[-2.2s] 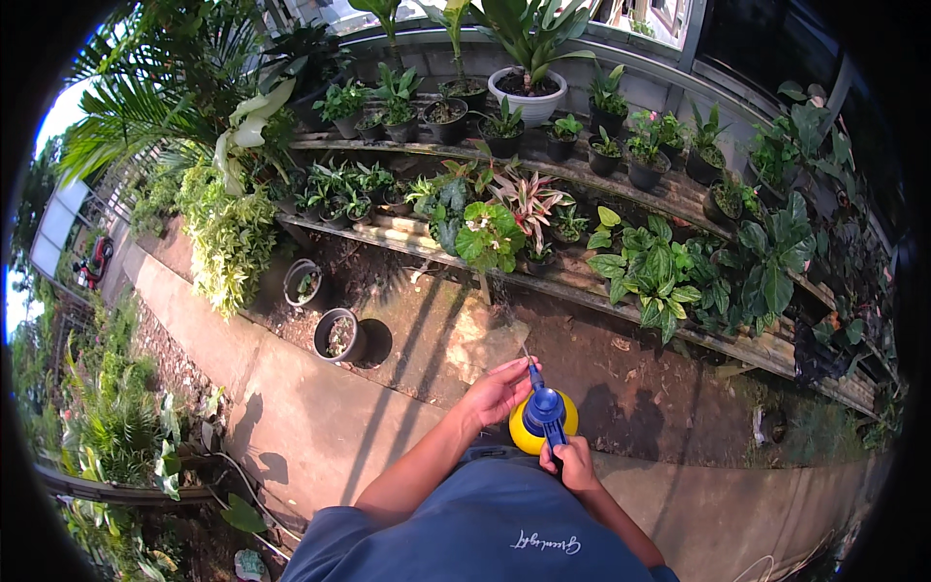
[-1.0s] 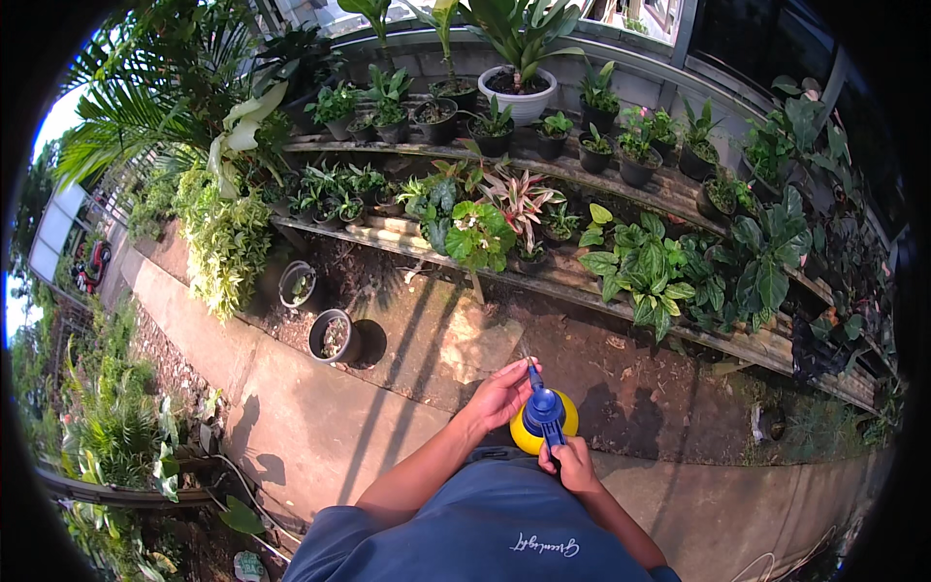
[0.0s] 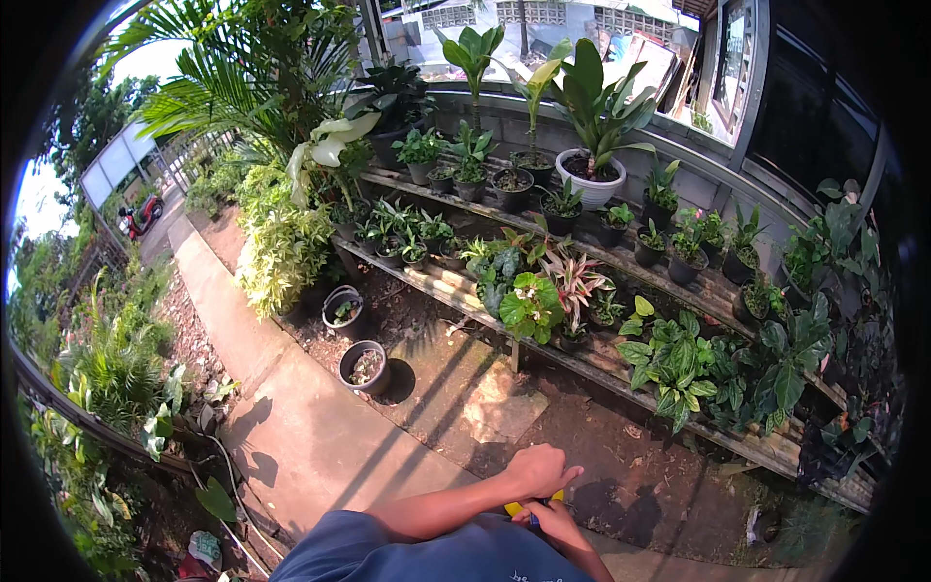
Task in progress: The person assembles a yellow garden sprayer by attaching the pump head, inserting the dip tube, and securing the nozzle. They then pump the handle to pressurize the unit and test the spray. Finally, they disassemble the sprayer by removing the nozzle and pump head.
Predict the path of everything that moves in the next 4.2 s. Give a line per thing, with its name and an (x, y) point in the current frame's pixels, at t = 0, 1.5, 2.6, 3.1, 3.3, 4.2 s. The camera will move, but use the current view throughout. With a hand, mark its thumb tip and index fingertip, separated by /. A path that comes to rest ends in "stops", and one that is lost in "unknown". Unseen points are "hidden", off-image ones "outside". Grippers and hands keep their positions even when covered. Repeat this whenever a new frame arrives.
yellow garden sprayer with blue pump head: (532, 505) (459, 510) (455, 501) (451, 504) (453, 500) (445, 505)
left hand: (582, 467)/(549, 477) (481, 528)/(450, 539) (486, 516)/(460, 523) (457, 526)/(433, 540) (467, 517)/(446, 527) (472, 524)/(449, 534)
right hand: (523, 499)/(515, 514) (452, 529)/(460, 523) (448, 531)/(457, 526) (446, 526)/(452, 523) (449, 528)/(456, 523) (445, 540)/(451, 539)

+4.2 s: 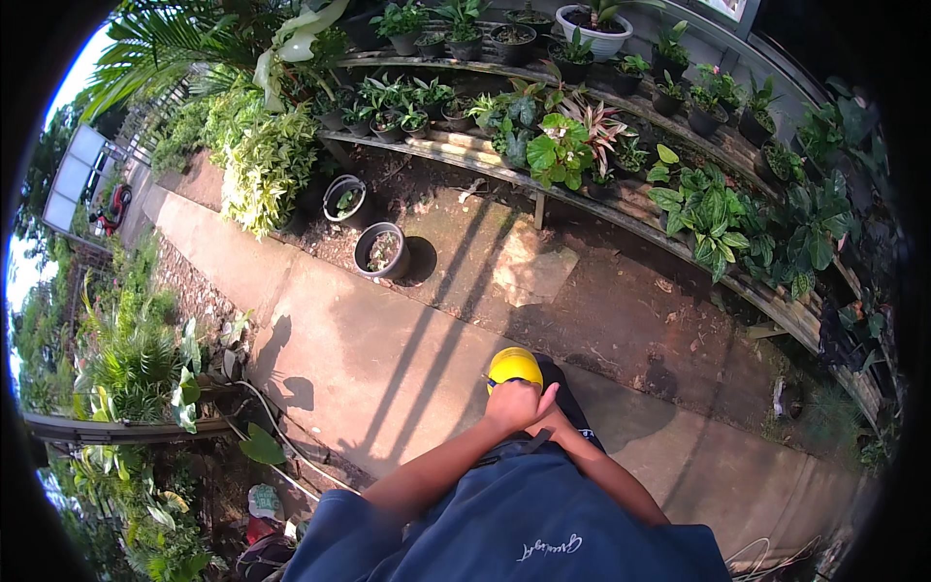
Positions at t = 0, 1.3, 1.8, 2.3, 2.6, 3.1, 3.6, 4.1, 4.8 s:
yellow garden sprayer with blue pump head: (515, 372) (522, 378) (512, 365) (564, 300) (585, 243) (589, 223) (590, 217) (575, 218) (592, 255)
left hand: (555, 387)/(528, 404) (537, 416)/(510, 436) (543, 374)/(525, 377) (526, 330)/(516, 316) (546, 296)/(538, 276) (547, 221)/(552, 219) (584, 169)/(603, 178) (565, 160)/(583, 168) (593, 196)/(599, 228)
right hand: (517, 414)/(522, 412) (518, 416)/(528, 413) (512, 412)/(521, 401) (568, 303)/(554, 323) (609, 246)/(584, 269) (611, 230)/(592, 250) (620, 241)/(599, 262) (595, 247)/(576, 259) (633, 278)/(608, 278)

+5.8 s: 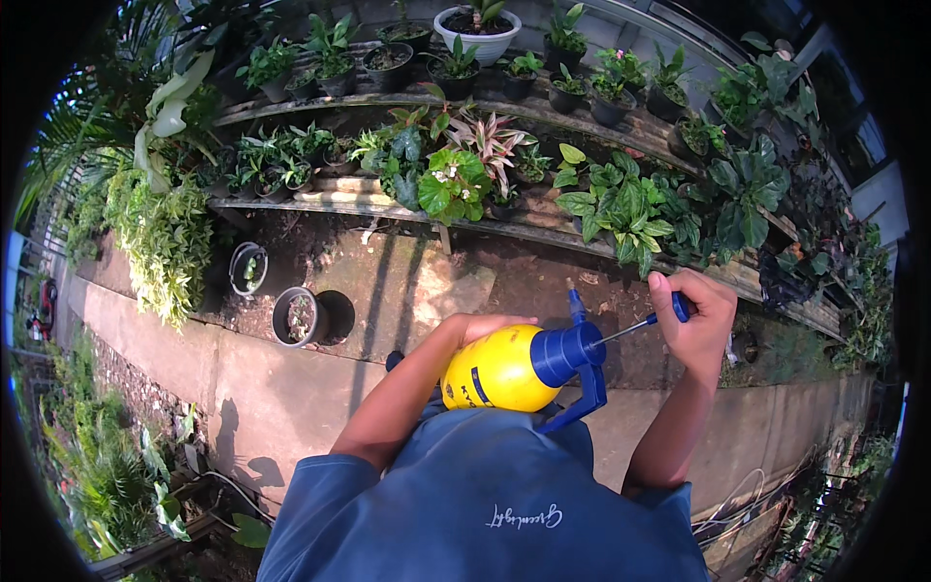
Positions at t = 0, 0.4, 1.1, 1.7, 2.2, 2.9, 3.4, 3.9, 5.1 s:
yellow garden sprayer with blue pump head: (518, 365) (519, 371) (495, 362) (505, 357) (493, 366) (508, 375) (505, 378) (483, 368) (472, 353)
left hand: (539, 319)/(541, 353) (532, 327)/(539, 352) (510, 338)/(521, 350) (517, 330)/(525, 344) (516, 324)/(523, 345) (526, 337)/(531, 355) (514, 341)/(519, 361) (484, 323)/(496, 343) (485, 315)/(499, 332)
right hand: (653, 276)/(665, 296) (720, 245)/(721, 247) (533, 276)/(521, 279) (570, 356)/(559, 311) (535, 370)/(540, 329) (646, 263)/(656, 275) (705, 262)/(621, 166) (558, 313)/(543, 299) (520, 378)/(501, 392)

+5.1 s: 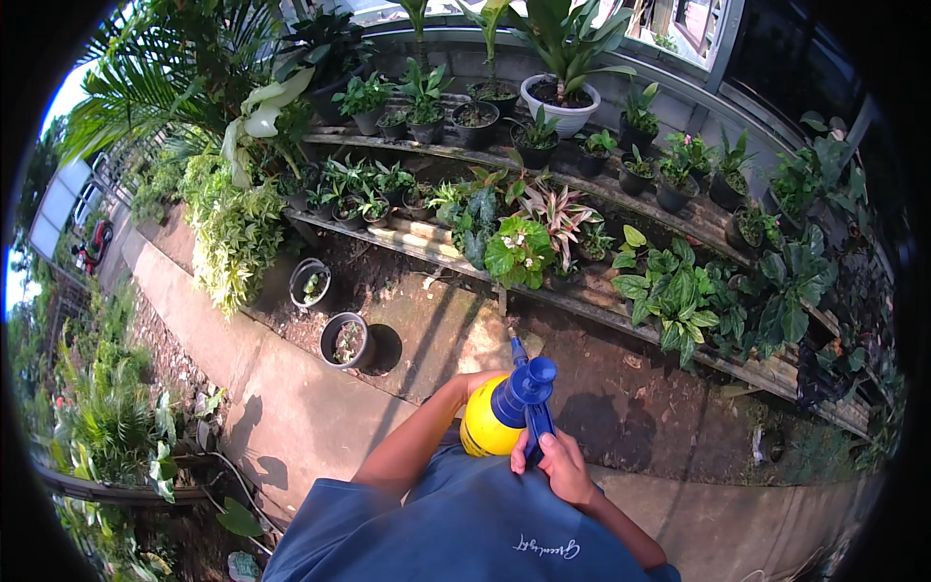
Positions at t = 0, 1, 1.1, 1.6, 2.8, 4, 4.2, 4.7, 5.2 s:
yellow garden sprayer with blue pump head: (505, 409) (503, 437) (503, 438) (504, 426) (472, 422) (479, 423) (486, 407) (501, 399) (527, 385)
left hand: (524, 378)/(534, 396) (546, 404)/(549, 426) (545, 407)/(548, 428) (539, 400)/(546, 416) unknown
right hand: (542, 438)/(523, 447) (589, 332)/(598, 329) (575, 336)/(581, 328) (600, 290)/(600, 369) (516, 324)/(541, 384) (476, 331)/(498, 364) (522, 350)/(522, 365) (536, 407)/(516, 421) (558, 391)/(542, 402)

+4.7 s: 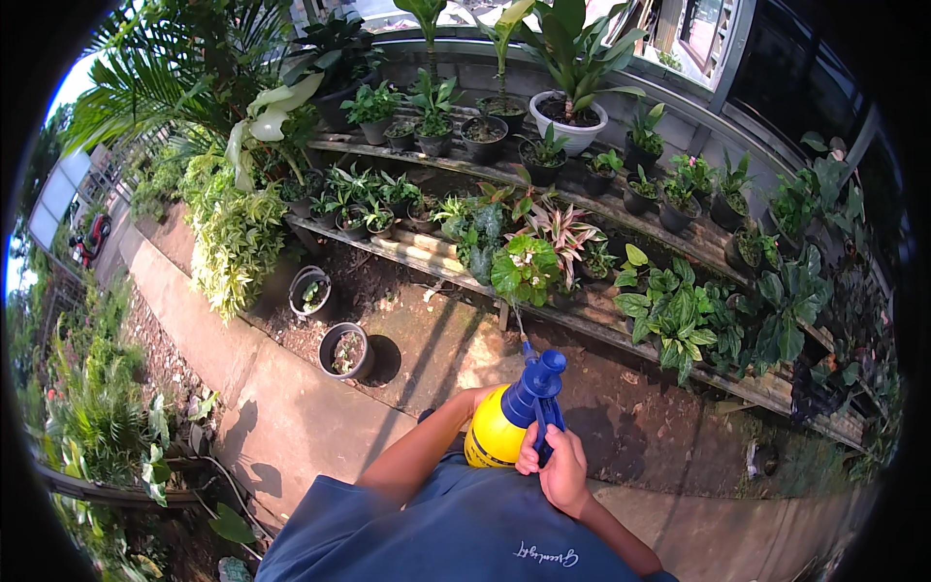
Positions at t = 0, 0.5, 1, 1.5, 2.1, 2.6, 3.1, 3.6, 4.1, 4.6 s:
yellow garden sprayer with blue pump head: (511, 416) (539, 405) (523, 404) (498, 404) (543, 439) (583, 463) (544, 571) (600, 577) (596, 557) (539, 527)
left hand: (524, 390)/(533, 410) (483, 392)/(498, 399) (460, 390)/(473, 397) (419, 355)/(425, 371) (511, 425)/(506, 426) (541, 478)/(536, 469) (507, 577)/(498, 565) outside outside/(563, 580) (549, 528)/(529, 520)
right hand: (550, 426)/(530, 439) (569, 409)/(553, 420) (536, 421)/(532, 435) (511, 417)/(503, 432) (561, 445)/(550, 453) (593, 485)/(585, 496) (582, 559)/(568, 574) outside (591, 573)/(592, 567) (552, 541)/(552, 533)

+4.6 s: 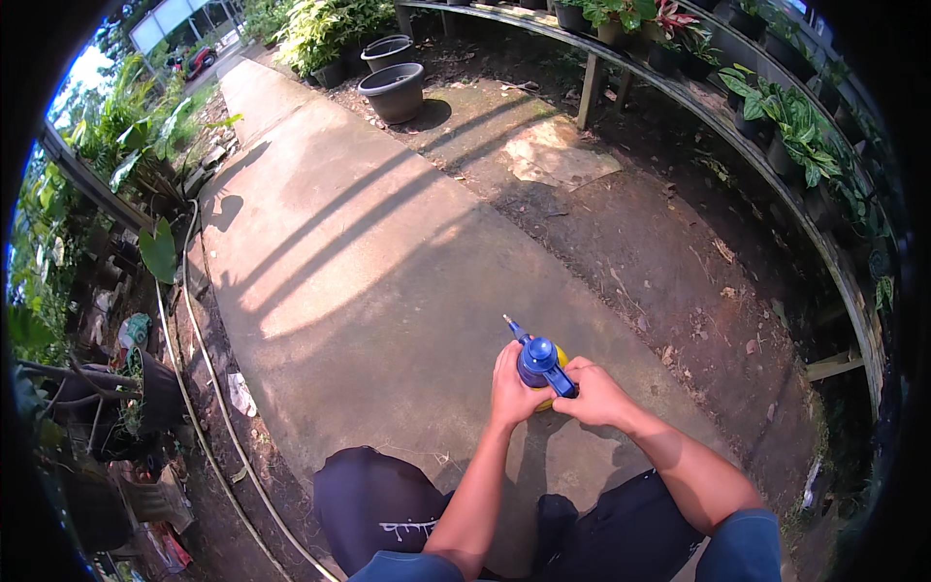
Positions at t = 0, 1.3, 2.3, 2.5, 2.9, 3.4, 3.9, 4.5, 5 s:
yellow garden sprayer with blue pump head: (541, 368) (567, 373) (569, 380) (560, 379) (560, 377) (562, 377) (565, 380) (561, 376) (559, 375)
left hand: (558, 382)/(529, 341) (570, 396)/(558, 340) (590, 378)/(569, 345) (544, 361)/(536, 340) (470, 351)/(467, 334) (560, 379)/(542, 352) (561, 381)/(557, 364) (503, 339)/(510, 316) (521, 349)/(540, 302)
right hand: (557, 404)/(563, 390) (562, 394)/(588, 382) (595, 372)/(595, 329) (587, 392)/(587, 348) (634, 324)/(644, 308) (602, 347)/(633, 317) (585, 400)/(610, 366) (616, 386)/(615, 363) (581, 401)/(602, 374)

